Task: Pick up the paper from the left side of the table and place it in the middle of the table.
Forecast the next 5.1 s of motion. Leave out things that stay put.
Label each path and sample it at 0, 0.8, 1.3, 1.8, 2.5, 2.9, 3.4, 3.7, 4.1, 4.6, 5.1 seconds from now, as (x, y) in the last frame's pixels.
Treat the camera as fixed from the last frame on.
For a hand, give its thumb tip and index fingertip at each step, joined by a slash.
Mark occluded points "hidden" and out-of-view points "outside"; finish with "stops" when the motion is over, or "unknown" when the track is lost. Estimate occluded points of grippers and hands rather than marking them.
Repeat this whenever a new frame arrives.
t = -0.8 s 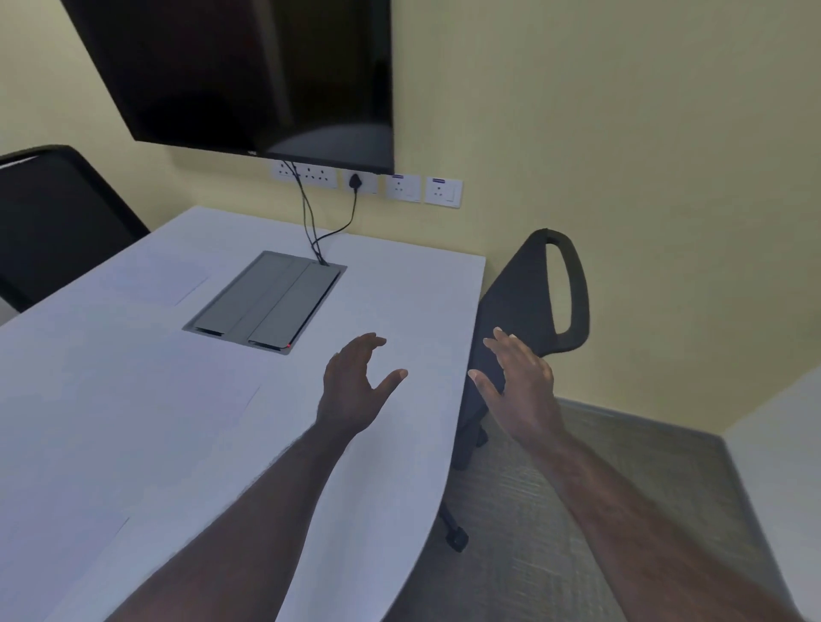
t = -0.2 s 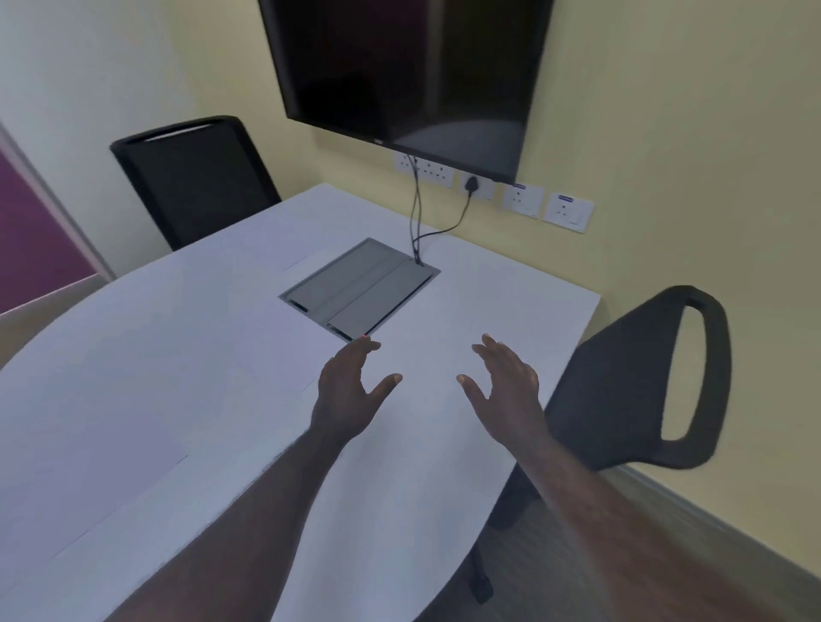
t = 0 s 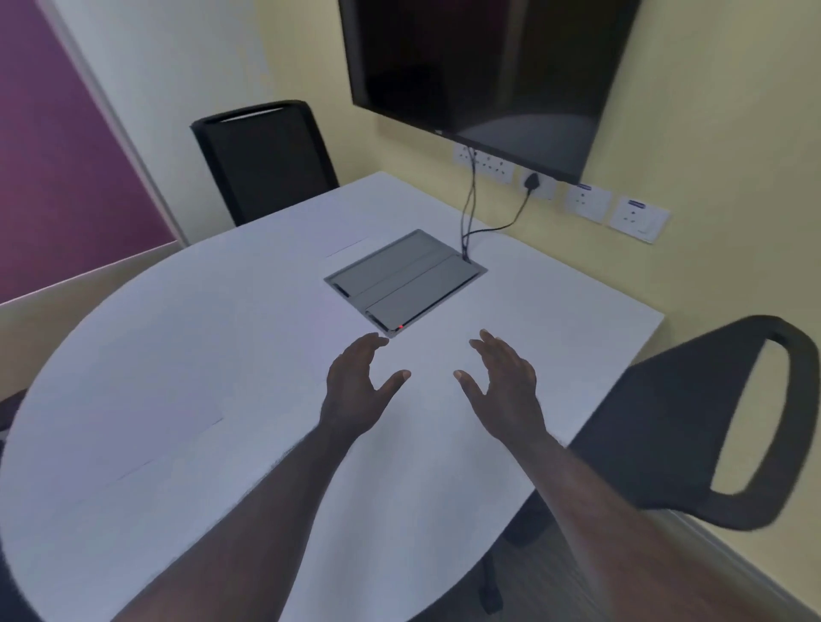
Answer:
white sheet of paper: (321, 344) (321, 344) (321, 344) (321, 344) (321, 344) (324, 337) (324, 336) (322, 334) (320, 331) (314, 314) (307, 290)
left hand: (406, 372)/(387, 344) (312, 347)/(292, 333) (288, 342)/(260, 338) (295, 337)/(269, 341) (310, 343)/(279, 347) (310, 346)/(281, 348) (310, 345)/(282, 340) (287, 343)/(287, 341) (283, 342)/(287, 339) (275, 328)/(279, 324) (259, 312)/(263, 308)
right hand: (461, 372)/(472, 345) (380, 331)/(389, 312) (358, 316)/(368, 300) (354, 306)/(365, 295) (344, 321)/(359, 310) (343, 324)/(359, 313) (344, 323)/(360, 312) (344, 320)/(357, 309) (351, 307)/(355, 308) (349, 288)/(352, 295) (351, 262)/(359, 274)

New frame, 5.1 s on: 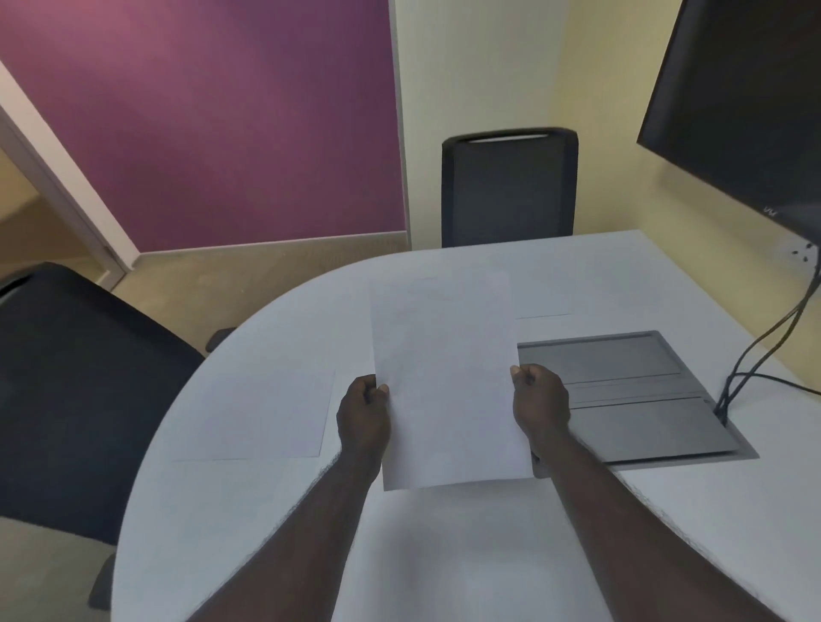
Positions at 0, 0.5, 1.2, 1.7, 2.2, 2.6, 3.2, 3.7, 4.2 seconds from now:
white sheet of paper: (450, 378) (423, 465) outside outside outside outside outside outside outside
left hand: (379, 389)/(386, 385) (300, 481)/(308, 484) outside unknown
right hand: (520, 370)/(523, 395) (538, 462)/(543, 517) outside unknown

